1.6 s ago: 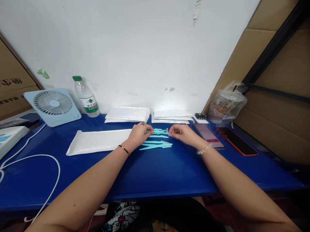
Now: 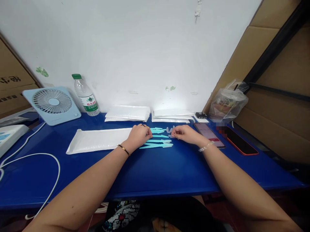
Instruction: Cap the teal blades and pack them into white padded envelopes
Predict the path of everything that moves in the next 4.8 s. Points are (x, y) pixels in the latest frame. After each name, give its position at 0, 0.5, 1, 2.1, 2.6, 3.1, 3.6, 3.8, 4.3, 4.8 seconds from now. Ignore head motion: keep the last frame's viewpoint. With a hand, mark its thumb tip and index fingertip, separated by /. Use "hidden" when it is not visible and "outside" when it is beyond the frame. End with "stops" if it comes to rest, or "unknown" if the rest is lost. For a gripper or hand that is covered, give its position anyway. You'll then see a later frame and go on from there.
left hand: (152, 136)/(150, 137) (152, 136)/(150, 137) (153, 137)/(151, 138) (150, 129)/(150, 131) (152, 129)/(151, 132) (153, 129)/(151, 132) (155, 138)/(152, 140) (151, 133)/(151, 133) (149, 133)/(149, 134) (149, 131)/(149, 134)
right hand: (173, 135)/(173, 138) (171, 135)/(171, 138) (167, 137)/(167, 139) (179, 124)/(175, 124) (176, 122)/(175, 118) (174, 122)/(173, 120) (175, 124)/(172, 123) (177, 129)/(173, 126) (176, 125)/(175, 127) (172, 126)/(173, 129)

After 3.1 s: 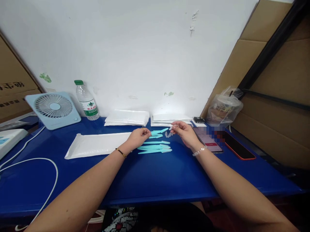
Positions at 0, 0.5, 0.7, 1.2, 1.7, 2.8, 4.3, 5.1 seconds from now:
left hand: (152, 134)/(150, 136) (154, 142)/(151, 144) (150, 137)/(150, 137) (148, 137)/(148, 139) (148, 135)/(148, 139) (146, 136)/(146, 138) (147, 135)/(150, 135) (153, 138)/(153, 133)
right hand: (173, 127)/(172, 124) (173, 128)/(171, 128) (176, 133)/(171, 131) (175, 130)/(174, 131) (171, 130)/(172, 133) (174, 138)/(173, 137) (167, 133)/(167, 135) (163, 137)/(162, 138)

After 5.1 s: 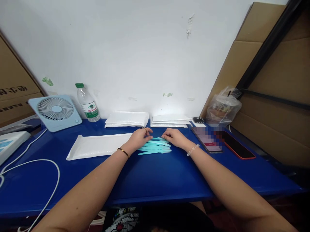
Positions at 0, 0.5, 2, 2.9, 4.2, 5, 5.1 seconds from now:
white padded envelope: (100, 146) (100, 146) (99, 148) (135, 127) (134, 131) (130, 135) (131, 132)
bunch of teal blades: (155, 147) (158, 150) (169, 133) (173, 133) (189, 95) hidden hidden
single teal blade: hidden hidden hidden hidden hidden (155, 126) (156, 114)
left hand: (152, 138)/(153, 134) (155, 154)/(154, 150) (123, 141)/(122, 136) (124, 112)/(100, 102) (148, 137)/(147, 116) (146, 134)/(145, 116) (144, 131)/(142, 115)
right hand: (163, 137)/(162, 139) (163, 154)/(160, 150) (161, 127)/(161, 127) (162, 131)/(173, 133) (200, 73)/(186, 90) (151, 90)/(145, 94) (166, 103)/(158, 101)

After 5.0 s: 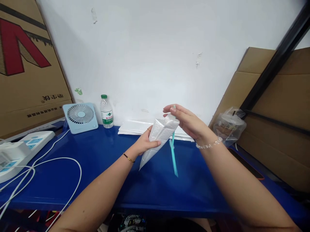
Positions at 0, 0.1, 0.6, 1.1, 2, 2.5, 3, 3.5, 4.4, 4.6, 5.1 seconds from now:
white padded envelope: (156, 140) (158, 139) (155, 134) (157, 136) (154, 132) (156, 134) (154, 133) (166, 135) (164, 173) (163, 173) (172, 136)
single teal blade: (174, 160) (176, 164) (176, 164) (186, 151) (176, 139) (191, 110) hidden hidden hidden hidden hidden
single teal blade: (173, 136) (173, 126) (174, 147) (174, 147) (173, 137) (192, 109) hidden hidden hidden hidden hidden
left hand: (162, 142)/(160, 127) (160, 139)/(158, 126) (157, 136)/(155, 124) (159, 143)/(158, 126) (157, 139)/(154, 122) (159, 140)/(157, 121) (157, 136)/(153, 120) (153, 137)/(162, 124) (166, 202)/(167, 204) (164, 199)/(166, 192) (154, 182)/(150, 169)
right hand: (173, 108)/(165, 110) (182, 118)/(174, 115) (182, 152)/(179, 148) (194, 157)/(191, 154) (176, 141)/(178, 141) (195, 95)/(176, 104) (175, 103)/(167, 101) (172, 109)/(172, 109) (181, 200)/(179, 200) (176, 213)/(174, 204) (194, 134)/(191, 135)

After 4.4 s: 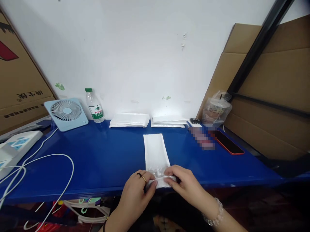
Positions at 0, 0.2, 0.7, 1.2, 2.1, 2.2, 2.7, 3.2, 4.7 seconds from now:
white padded envelope: (156, 159) (156, 159) (162, 124) (171, 118) stops
white padded envelope: (130, 119) (130, 119) (130, 119) (130, 119) (148, 136) (146, 138) (151, 117) (161, 109) (109, 142)
bunch of teal blades: hidden hidden hidden hidden hidden hidden hidden (172, 138) (169, 149)
left hand: (154, 182)/(156, 183) (153, 180)/(155, 174) (143, 167)/(140, 156) (144, 167)/(142, 156) (142, 144)/(149, 141) (140, 143)/(143, 137) (163, 115)/(148, 104) (174, 107)/(160, 95) (168, 155)/(166, 141)
right hand: (168, 179)/(166, 179) (163, 190)/(161, 183) (177, 119)/(175, 121) (179, 111)/(180, 110) (166, 128)/(164, 129) (168, 130)/(166, 132) (170, 129)/(164, 129) (166, 128)/(167, 132) (172, 136)/(170, 137)

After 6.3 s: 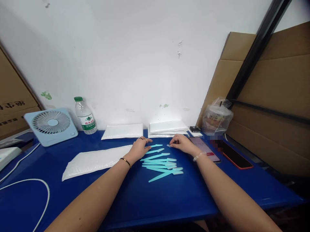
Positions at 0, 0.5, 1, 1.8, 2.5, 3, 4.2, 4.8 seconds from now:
left hand: (150, 146)/(152, 142) (151, 150)/(149, 151) (155, 154)/(154, 155) (152, 155)/(153, 157) (158, 164)/(155, 163) (150, 154)/(149, 151) (158, 165)/(156, 166) (150, 153)/(149, 152)
right hand: (171, 145)/(171, 145) (168, 148)/(169, 148) (166, 154)/(167, 153) (169, 153)/(170, 154) (169, 161)/(169, 160) (169, 152)/(171, 151) (172, 161)/(173, 159) (174, 148)/(175, 148)

